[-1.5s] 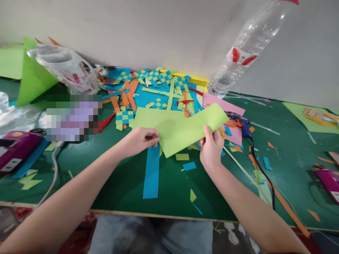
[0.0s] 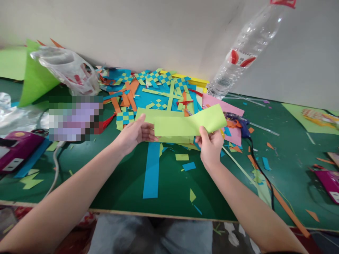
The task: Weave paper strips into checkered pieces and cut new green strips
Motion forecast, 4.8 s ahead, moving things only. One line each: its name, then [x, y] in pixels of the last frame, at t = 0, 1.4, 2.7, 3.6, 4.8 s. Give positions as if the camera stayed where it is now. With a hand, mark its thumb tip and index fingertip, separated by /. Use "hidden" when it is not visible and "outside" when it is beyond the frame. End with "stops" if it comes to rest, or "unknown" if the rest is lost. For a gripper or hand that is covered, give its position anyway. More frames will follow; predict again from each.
folded light green paper: [189, 125] [188, 131] [156, 133] [151, 133] [152, 135]
scissors with red and yellow handles: hidden [190, 115] [190, 115] [202, 123] [197, 142]
left hand: [150, 116]/[154, 128] [166, 142]/[163, 142] [150, 126]/[149, 124] [157, 138]/[163, 126] [154, 134]/[168, 133]
right hand: [201, 126]/[204, 128] [187, 133]/[189, 146] [185, 135]/[183, 131] [200, 130]/[207, 125] [201, 149]/[197, 138]

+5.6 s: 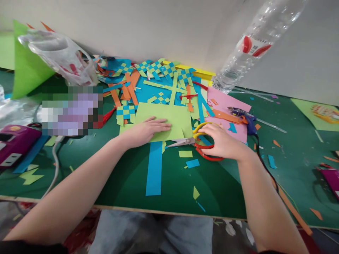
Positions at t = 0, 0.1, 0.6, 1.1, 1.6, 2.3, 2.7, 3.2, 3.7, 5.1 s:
folded light green paper: [154, 131] [153, 131] [161, 131] stops
scissors with red and yellow handles: [195, 141] [192, 142] [198, 141] [195, 142] [206, 142] [205, 141] [204, 140] [191, 140] [196, 140] [188, 144]
left hand: [153, 130]/[171, 130] [153, 130]/[171, 130] [162, 127]/[172, 118] [162, 127]/[171, 123] [162, 126]/[170, 122] [163, 128]/[170, 124] [163, 128]/[170, 124] [163, 128]/[171, 127] stops
right hand: [201, 148]/[195, 136] [198, 148]/[193, 136] [206, 148]/[198, 137] [203, 149]/[196, 136] [215, 149]/[206, 137] [213, 149]/[205, 137] [212, 148]/[204, 136] [196, 148]/[192, 134] [203, 147]/[196, 135] [195, 150]/[189, 138]

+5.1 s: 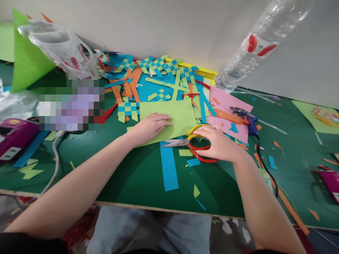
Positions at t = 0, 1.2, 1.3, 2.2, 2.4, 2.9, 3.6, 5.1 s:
folded light green paper: [161, 129] [167, 124] stops
scissors with red and yellow handles: [190, 143] [201, 138] [202, 138] [202, 140] [201, 140] [202, 140] [202, 141] [191, 142]
left hand: [163, 125]/[171, 125] [167, 128]/[174, 122] [166, 128]/[172, 121] [166, 129]/[172, 122] [166, 129]/[172, 122] [166, 128]/[172, 121] [166, 129]/[172, 121] [168, 132]/[175, 126]
right hand: [196, 149]/[191, 137] [206, 147]/[203, 135] [207, 148]/[205, 135] [208, 147]/[203, 136] [208, 148]/[203, 136] [208, 147]/[202, 136] [209, 148]/[202, 136] [198, 150]/[194, 136]

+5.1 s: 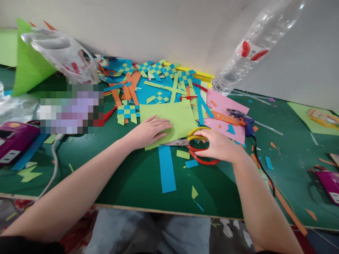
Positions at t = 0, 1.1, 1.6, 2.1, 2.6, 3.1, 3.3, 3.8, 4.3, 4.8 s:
scissors with red and yellow handles: [189, 143] [186, 145] [180, 148] [176, 150] [172, 154] [196, 126] [207, 117] [206, 119] stops
left hand: [166, 133]/[173, 128] [167, 134]/[174, 129] [167, 134]/[174, 129] [167, 134]/[173, 129] [167, 134]/[174, 129] [161, 126]/[164, 119] [167, 141]/[170, 125] [162, 133]/[163, 132] [161, 131]/[161, 134] [163, 134]/[163, 134]
right hand: [196, 151]/[192, 137] [193, 151]/[189, 140] [188, 154]/[183, 142] [184, 157]/[180, 144] [180, 160]/[177, 147] [198, 137]/[200, 124] [207, 125]/[213, 117] [205, 126]/[212, 120] [206, 125]/[212, 114] [191, 135]/[185, 135]

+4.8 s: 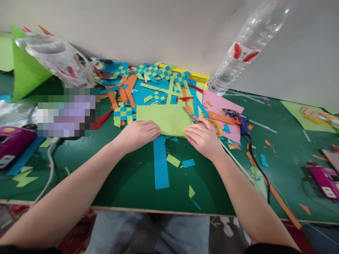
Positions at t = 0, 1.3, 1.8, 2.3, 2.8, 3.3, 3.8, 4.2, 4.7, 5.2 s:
folded light green paper: [162, 124] [163, 136] [163, 136] [162, 132] [162, 131] [163, 134] [164, 135] [163, 136] [164, 135] [162, 131]
left hand: [159, 134]/[160, 135] [161, 133]/[160, 131] [159, 130]/[160, 126] [163, 139]/[162, 123] [162, 139]/[157, 137] [163, 143]/[158, 141] [163, 142]/[161, 131] [163, 141]/[163, 130] [160, 137]/[162, 128] [155, 134]/[162, 120]
right hand: [187, 135]/[181, 135] [186, 134]/[184, 134] [182, 137]/[184, 136] [182, 137]/[185, 139] [179, 145]/[185, 137] [180, 145]/[184, 136] [181, 142]/[181, 131] [181, 142]/[179, 133] [181, 141]/[181, 128] [187, 133]/[186, 132]

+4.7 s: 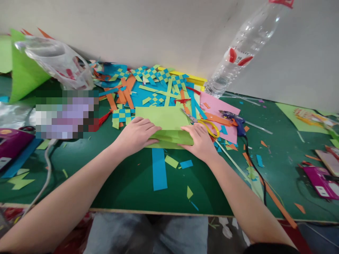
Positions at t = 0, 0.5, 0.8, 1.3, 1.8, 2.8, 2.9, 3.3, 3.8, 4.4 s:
folded light green paper: [162, 137] [160, 133] [159, 132] [159, 128] [158, 129] [193, 132] [196, 132] [197, 125] [199, 127] [195, 120]
left hand: [158, 138]/[161, 130] [153, 135]/[160, 121] [151, 130]/[157, 123] [154, 129]/[156, 126] [154, 125]/[154, 124] [168, 144]/[170, 118] [168, 144]/[171, 119] [169, 142]/[165, 138] [169, 143]/[165, 143] [166, 140]/[164, 142]
right hand: [179, 143]/[179, 129] [185, 135]/[183, 134] [187, 133]/[184, 134] [189, 131]/[187, 131] [185, 136]/[187, 135] [184, 136]/[187, 128] [187, 134]/[190, 131] [179, 143]/[179, 132] [177, 137]/[179, 138] [172, 129]/[174, 132]

